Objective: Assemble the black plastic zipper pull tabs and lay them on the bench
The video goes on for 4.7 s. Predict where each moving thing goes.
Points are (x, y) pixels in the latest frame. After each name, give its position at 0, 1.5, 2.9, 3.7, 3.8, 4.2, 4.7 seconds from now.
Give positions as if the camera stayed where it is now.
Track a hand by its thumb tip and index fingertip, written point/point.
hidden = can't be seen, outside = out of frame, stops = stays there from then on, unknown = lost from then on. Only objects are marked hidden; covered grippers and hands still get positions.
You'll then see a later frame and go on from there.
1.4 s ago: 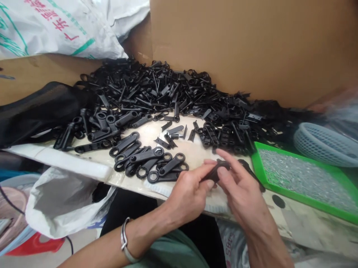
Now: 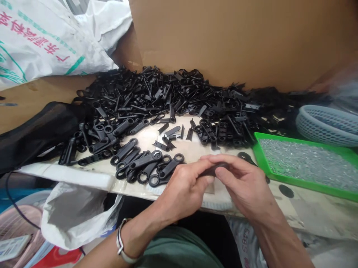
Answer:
black plastic ring-ended tab body: (214, 170) (220, 176) (218, 172) (211, 161) (214, 163) (198, 167) (176, 163)
flat black plastic tab cover: (216, 168) (220, 175) (217, 171) hidden hidden hidden hidden
left hand: (213, 178)/(226, 166) (214, 183)/(222, 176) (205, 178)/(218, 174) (207, 165)/(205, 177) (209, 169)/(208, 179) (191, 187)/(197, 176) (187, 187)/(191, 180)
right hand: (212, 167)/(210, 159) (215, 175)/(216, 171) (210, 173)/(212, 170) (218, 166)/(218, 152) (218, 168)/(220, 156) (202, 166)/(201, 157) (172, 145)/(176, 149)

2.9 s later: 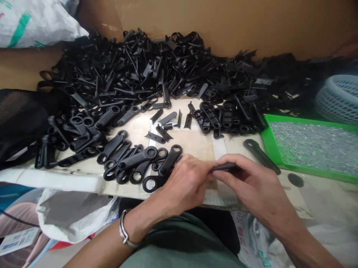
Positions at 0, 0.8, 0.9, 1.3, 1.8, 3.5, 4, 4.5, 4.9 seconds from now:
black plastic ring-ended tab body: (223, 167) (215, 155) (218, 158) (199, 161) (173, 158) hidden hidden hidden hidden
black plastic ring-ended tab body: (261, 156) (261, 156) (261, 156) (261, 156) (261, 156) (261, 156) (261, 156) (278, 170) (219, 150)
flat black plastic tab cover: hidden hidden hidden hidden hidden (214, 135) (326, 167) outside (243, 163)
bunch of black ring-ended pull tabs: (137, 163) (137, 163) (137, 163) (137, 163) (137, 163) (122, 158) (129, 154) stops
left hand: (208, 175)/(222, 169) (210, 161)/(207, 174) (212, 166)/(211, 176) (191, 187)/(198, 173) (187, 185)/(192, 176) (156, 157)/(165, 147) (227, 159)/(225, 162) (266, 158)/(258, 164) (227, 150)/(231, 150)
right hand: (214, 169)/(216, 165) (224, 162)/(223, 143) (224, 164)/(225, 147) (204, 159)/(202, 148) (167, 136)/(172, 140) (219, 147)/(216, 140) (333, 166)/(328, 157) outside (249, 170)/(248, 161)

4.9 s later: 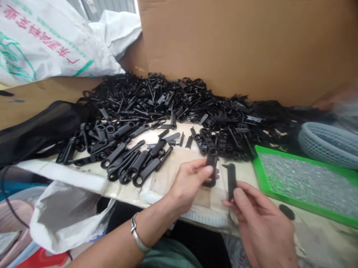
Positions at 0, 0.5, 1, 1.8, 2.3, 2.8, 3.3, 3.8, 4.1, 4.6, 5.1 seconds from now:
black plastic ring-ended tab body: (211, 168) (203, 166) (203, 163) (201, 175) (177, 173) (177, 177) (164, 181) stops
flat black plastic tab cover: (231, 182) (208, 161) (205, 160) (202, 173) hidden hidden hidden hidden hidden hidden hidden
black plastic ring-ended tab body: hidden hidden hidden hidden hidden hidden hidden (202, 146) (196, 168) (192, 174) (194, 168)
flat black plastic tab cover: hidden hidden hidden hidden hidden (194, 139) (241, 160) (229, 170) (209, 168) (194, 164) (196, 164)
left hand: (217, 168)/(221, 170) (203, 165)/(212, 159) (200, 171)/(210, 158) (199, 181)/(210, 174) (168, 184)/(178, 177) (169, 177)/(178, 179) (198, 132)/(202, 136) (205, 143)/(205, 142) (197, 161)/(206, 165) (192, 162)/(203, 162) (204, 183)/(208, 160)
right hand: (234, 188)/(236, 182) (207, 168)/(212, 164) (206, 164)/(209, 158) (201, 166)/(201, 164) (188, 145)/(181, 143) (202, 138)/(200, 137) (241, 159)/(241, 153) (227, 170)/(228, 160) (209, 167)/(212, 158) (194, 163)/(197, 154) (197, 165)/(199, 156)

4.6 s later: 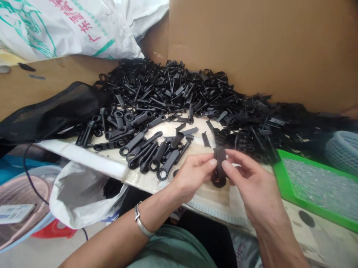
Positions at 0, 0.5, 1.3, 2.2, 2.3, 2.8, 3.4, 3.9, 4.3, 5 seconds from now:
black plastic ring-ended tab body: (219, 170) (220, 165) (219, 171) (223, 172) (224, 175) (219, 163) (237, 179) (242, 186) (246, 179) (243, 169)
flat black plastic tab cover: (220, 160) (223, 161) (225, 169) (230, 171) (230, 174) (222, 156) hidden hidden hidden hidden
left hand: (222, 158)/(232, 159) (236, 181)/(238, 158) (223, 181)/(232, 169) (230, 182)/(238, 180) (228, 182)/(235, 182) (233, 161)/(233, 153) (225, 175)/(235, 173) (235, 186)/(249, 186) (243, 177)/(250, 172) (238, 176)/(241, 177)
right hand: (222, 159)/(222, 150) (225, 162)/(223, 153) (223, 167)/(219, 160) (230, 171)/(226, 163) (228, 171)/(224, 164) (229, 167)/(229, 159) (246, 181)/(241, 175) (246, 186)/(245, 183) (242, 177)/(244, 175) (249, 174)/(254, 161)

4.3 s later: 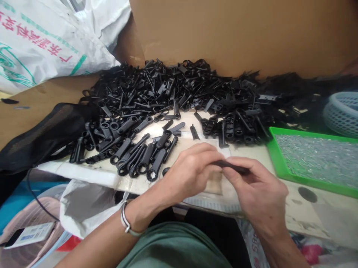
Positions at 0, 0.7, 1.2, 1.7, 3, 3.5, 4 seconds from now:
black plastic ring-ended tab body: (230, 167) (225, 157) (231, 177) (214, 171) (175, 163) stops
flat black plastic tab cover: hidden (175, 127) (175, 127) (175, 127) (175, 127) (181, 125) (193, 131)
left hand: (221, 166)/(228, 160) (218, 166)/(224, 166) (222, 184)/(234, 179) (217, 165)/(222, 186) (160, 123)/(163, 129) (179, 127)/(182, 125) (183, 134)/(186, 135)
right hand: (224, 166)/(227, 163) (229, 162)/(234, 148) (224, 173)/(225, 164) unknown

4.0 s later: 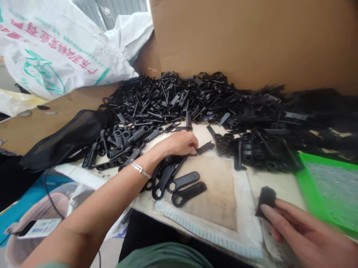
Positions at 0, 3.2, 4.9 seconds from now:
flat black plastic tab cover: (266, 203) (235, 193) (235, 193)
black plastic ring-ended tab body: hidden (217, 139) (245, 180)
left hand: (194, 150)/(197, 151) (205, 135)/(208, 141) (216, 176)/(233, 181)
right hand: (257, 209)/(254, 205) (288, 201)/(284, 188) unknown

